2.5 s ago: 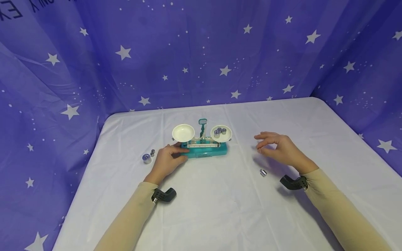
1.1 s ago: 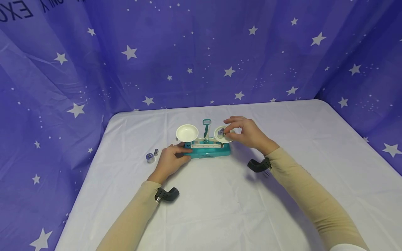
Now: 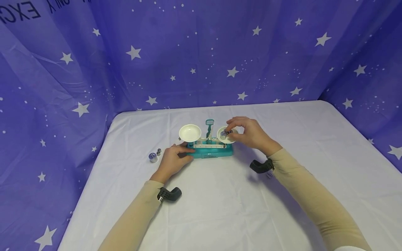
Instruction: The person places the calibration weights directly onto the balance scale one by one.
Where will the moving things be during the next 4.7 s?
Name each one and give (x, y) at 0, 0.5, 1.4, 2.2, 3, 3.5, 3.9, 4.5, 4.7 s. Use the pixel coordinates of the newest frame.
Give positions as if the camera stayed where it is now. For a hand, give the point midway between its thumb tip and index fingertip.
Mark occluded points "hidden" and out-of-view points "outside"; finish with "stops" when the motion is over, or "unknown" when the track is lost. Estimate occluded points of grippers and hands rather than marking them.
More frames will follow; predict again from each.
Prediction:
medium silver calibration weight: (269, 176) (269, 176) (269, 176) (269, 176) hidden hidden hidden (265, 168) (264, 168)
right hand: (228, 134) (255, 133) (284, 150) (269, 171) (266, 177) (267, 176) (269, 174) (265, 169) (265, 168)

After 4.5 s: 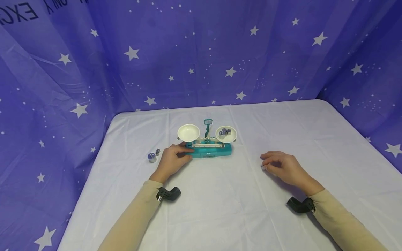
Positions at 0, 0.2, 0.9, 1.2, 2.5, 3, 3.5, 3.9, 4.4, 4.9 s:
medium silver calibration weight: (263, 167) (263, 167) (262, 167) (263, 167) (227, 136) stops
right hand: (263, 168) (263, 167) (262, 167) (262, 167) (229, 135) (228, 135) (227, 134) (227, 133) (242, 126) (257, 129)

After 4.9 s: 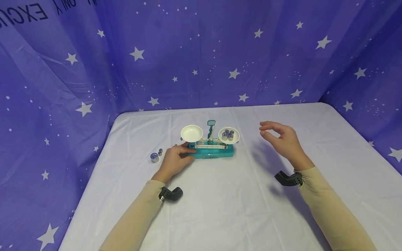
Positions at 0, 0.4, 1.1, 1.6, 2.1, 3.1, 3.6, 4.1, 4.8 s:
right hand: (260, 131) (264, 131) (253, 140) (241, 150) (234, 158) (225, 155) stops

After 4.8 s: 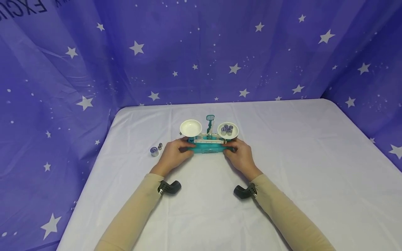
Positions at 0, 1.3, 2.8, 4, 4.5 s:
large silver calibration weight: (154, 151) (154, 151) (155, 152) (153, 152) (168, 135)
left hand: (192, 150) (149, 147) (153, 150) (152, 148) (166, 131)

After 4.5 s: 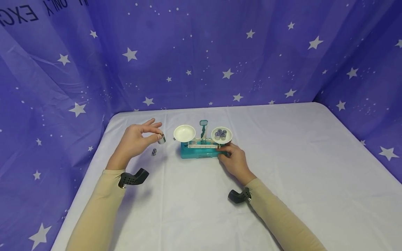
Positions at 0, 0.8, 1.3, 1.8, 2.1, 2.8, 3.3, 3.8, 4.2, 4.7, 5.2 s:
large silver calibration weight: (161, 139) (186, 133) stops
left hand: (160, 136) (186, 129) (187, 130) (187, 130) (187, 129) (175, 128) (161, 137) (151, 148) (151, 151) stops

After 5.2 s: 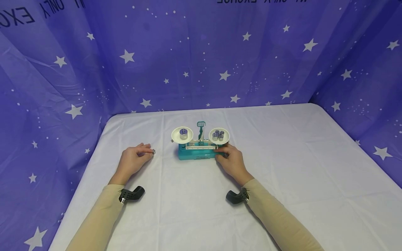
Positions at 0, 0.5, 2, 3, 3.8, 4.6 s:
small silver calibration weight: (153, 153) (153, 153) (185, 139) stops
left hand: (149, 153) (149, 154) (183, 139) (185, 138) (147, 136) (137, 145)

